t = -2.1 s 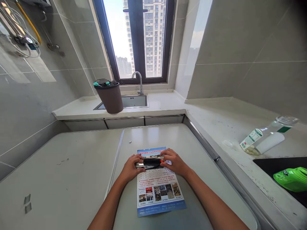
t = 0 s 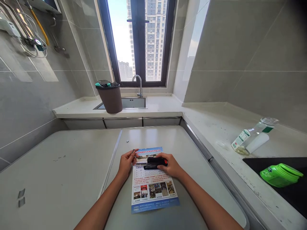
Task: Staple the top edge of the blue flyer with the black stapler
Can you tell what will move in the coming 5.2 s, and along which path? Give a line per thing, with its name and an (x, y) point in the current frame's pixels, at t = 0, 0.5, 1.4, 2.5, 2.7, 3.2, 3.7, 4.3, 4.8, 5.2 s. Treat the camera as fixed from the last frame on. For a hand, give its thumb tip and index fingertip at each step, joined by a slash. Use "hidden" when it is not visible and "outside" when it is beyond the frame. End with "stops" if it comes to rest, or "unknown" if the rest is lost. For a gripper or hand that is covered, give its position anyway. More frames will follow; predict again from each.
black stapler: (156, 162) (152, 168) (154, 167) stops
small strip of staples: hidden (146, 157) (149, 153) (175, 140) stops
left hand: (136, 151)/(139, 150) (143, 160)/(145, 159) (142, 160)/(145, 162) (131, 153)/(132, 152) (127, 147)/(129, 141) (127, 155)/(132, 152) (131, 154)/(133, 155) (142, 167)/(143, 166) (143, 170)/(144, 169) (144, 170)/(143, 170)
right hand: (159, 167)/(156, 160) (152, 171)/(147, 160) (155, 160)/(151, 152) (173, 149)/(172, 148) (174, 149)/(172, 148) (174, 149)/(173, 149) (163, 156)/(162, 156) (155, 171)/(152, 163) stops

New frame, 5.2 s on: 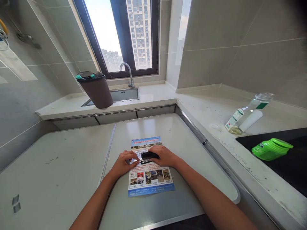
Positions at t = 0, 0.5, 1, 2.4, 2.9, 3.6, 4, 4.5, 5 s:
black stapler: (149, 156) (149, 156) (149, 156) (153, 145) (164, 137) (162, 143) (159, 144) (155, 146) (152, 148)
blue flyer: (149, 167) (149, 167) (149, 167) (149, 167) (149, 172) (147, 169) (146, 172) (145, 174) (142, 175)
left hand: (139, 162)/(139, 161) (139, 162)/(139, 161) (138, 162)/(139, 161) (138, 155)/(140, 150) (137, 155)/(138, 148) (130, 149)/(134, 146) (139, 157)/(142, 151) (143, 162)/(149, 153) (142, 161)/(149, 154)
right hand: (151, 160)/(148, 154) (152, 160)/(148, 154) (152, 160)/(148, 154) (152, 148)/(152, 142) (163, 138)/(163, 134) (161, 145)/(158, 140) (157, 147)/(153, 141) (155, 148)/(148, 144) (155, 149)/(147, 146)

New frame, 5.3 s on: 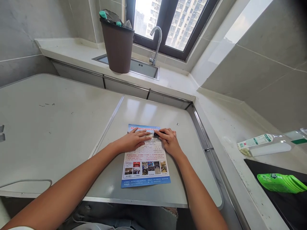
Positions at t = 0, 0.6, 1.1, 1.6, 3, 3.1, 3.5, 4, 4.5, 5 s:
black stapler: (158, 134) (158, 134) (158, 134) (160, 134) (171, 130) (172, 129) (148, 139) (159, 139) (180, 141) (183, 144)
blue flyer: (145, 156) (145, 156) (145, 156) (145, 156) (145, 156) (145, 156) (145, 156) (161, 155) (179, 152) (180, 155)
left hand: (144, 143)/(153, 139) (144, 142)/(155, 137) (143, 143)/(153, 138) (143, 143)/(153, 138) (142, 142)/(153, 138) (142, 142)/(153, 137) (137, 123)/(138, 124) (132, 118)/(131, 124) (128, 123)/(118, 127) (106, 110)/(102, 120)
right hand: (161, 136)/(154, 131) (161, 136)/(153, 130) (162, 137)/(152, 130) (161, 140)/(150, 132) (175, 133)/(174, 127) (175, 132)/(175, 125) (150, 141)/(150, 134) (164, 144)/(161, 141) (182, 145)/(178, 139) (192, 133)/(187, 137)

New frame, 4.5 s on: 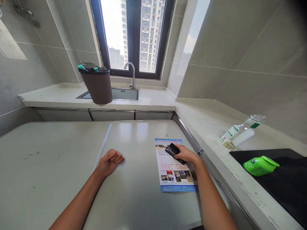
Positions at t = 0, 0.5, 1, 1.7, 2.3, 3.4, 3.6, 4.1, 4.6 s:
black stapler: (175, 153) (178, 154) (178, 154) (178, 154) (178, 154) (178, 154) (178, 154) (157, 155) (120, 157)
blue flyer: (175, 165) (177, 167) (177, 167) (177, 167) (177, 167) (177, 167) (177, 167) (157, 168) (116, 172)
left hand: (117, 152)/(109, 158) (95, 144)/(92, 156) (95, 144)/(93, 156) (98, 144)/(94, 155) (98, 144)/(95, 155) (100, 144)/(95, 155) (100, 143)/(96, 155) (100, 143)/(96, 155) (94, 143)/(92, 157)
right hand: (176, 157)/(171, 151) (180, 142)/(178, 147) (178, 139)/(181, 147) (178, 139)/(180, 146) (177, 140)/(179, 146) (174, 138)/(175, 141) (168, 140)/(168, 135) (151, 141)/(150, 136) (115, 143)/(115, 138)

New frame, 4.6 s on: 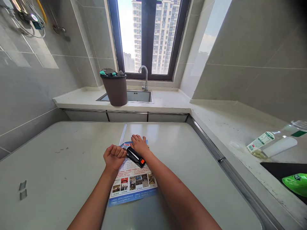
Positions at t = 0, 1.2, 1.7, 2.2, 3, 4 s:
black stapler: (136, 157) (140, 158) (139, 158) (148, 159) (164, 162) (141, 163)
blue flyer: (134, 172) (136, 172) (135, 172) (146, 172) (164, 176) (138, 180)
left hand: (114, 142)/(112, 155) (114, 144)/(112, 155) (115, 144)/(112, 155) (117, 144)/(114, 154) stops
right hand: (131, 143)/(130, 139) (139, 143)/(140, 144) (140, 144)/(140, 144) (147, 144)/(147, 145) (161, 146)/(161, 147) (145, 145)/(146, 148)

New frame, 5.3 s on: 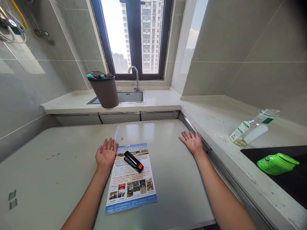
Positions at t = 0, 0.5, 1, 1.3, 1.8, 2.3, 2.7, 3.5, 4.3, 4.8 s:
black stapler: (133, 162) (133, 162) (133, 162) (139, 160) (157, 157) (158, 156) (156, 154) (151, 154) stops
blue flyer: (131, 178) (131, 178) (131, 178) (137, 175) (157, 171) (157, 170) (158, 171) (156, 174) stops
left hand: (103, 145)/(106, 139) (104, 144)/(106, 138) (104, 144)/(107, 137) (106, 143)/(108, 137) (126, 147)/(127, 146) (140, 158)/(144, 153) (140, 161)/(144, 154) (139, 162)/(142, 153) (143, 158)/(144, 154) (143, 158)/(144, 154)
right hand: (197, 132)/(191, 130) (185, 129)/(182, 124) (142, 163)/(134, 159) (148, 162)/(141, 159) (166, 161)/(162, 157) (162, 152)/(163, 152) (158, 161)/(157, 155) (155, 154)/(151, 149) (162, 146)/(162, 153) (162, 146)/(162, 153)

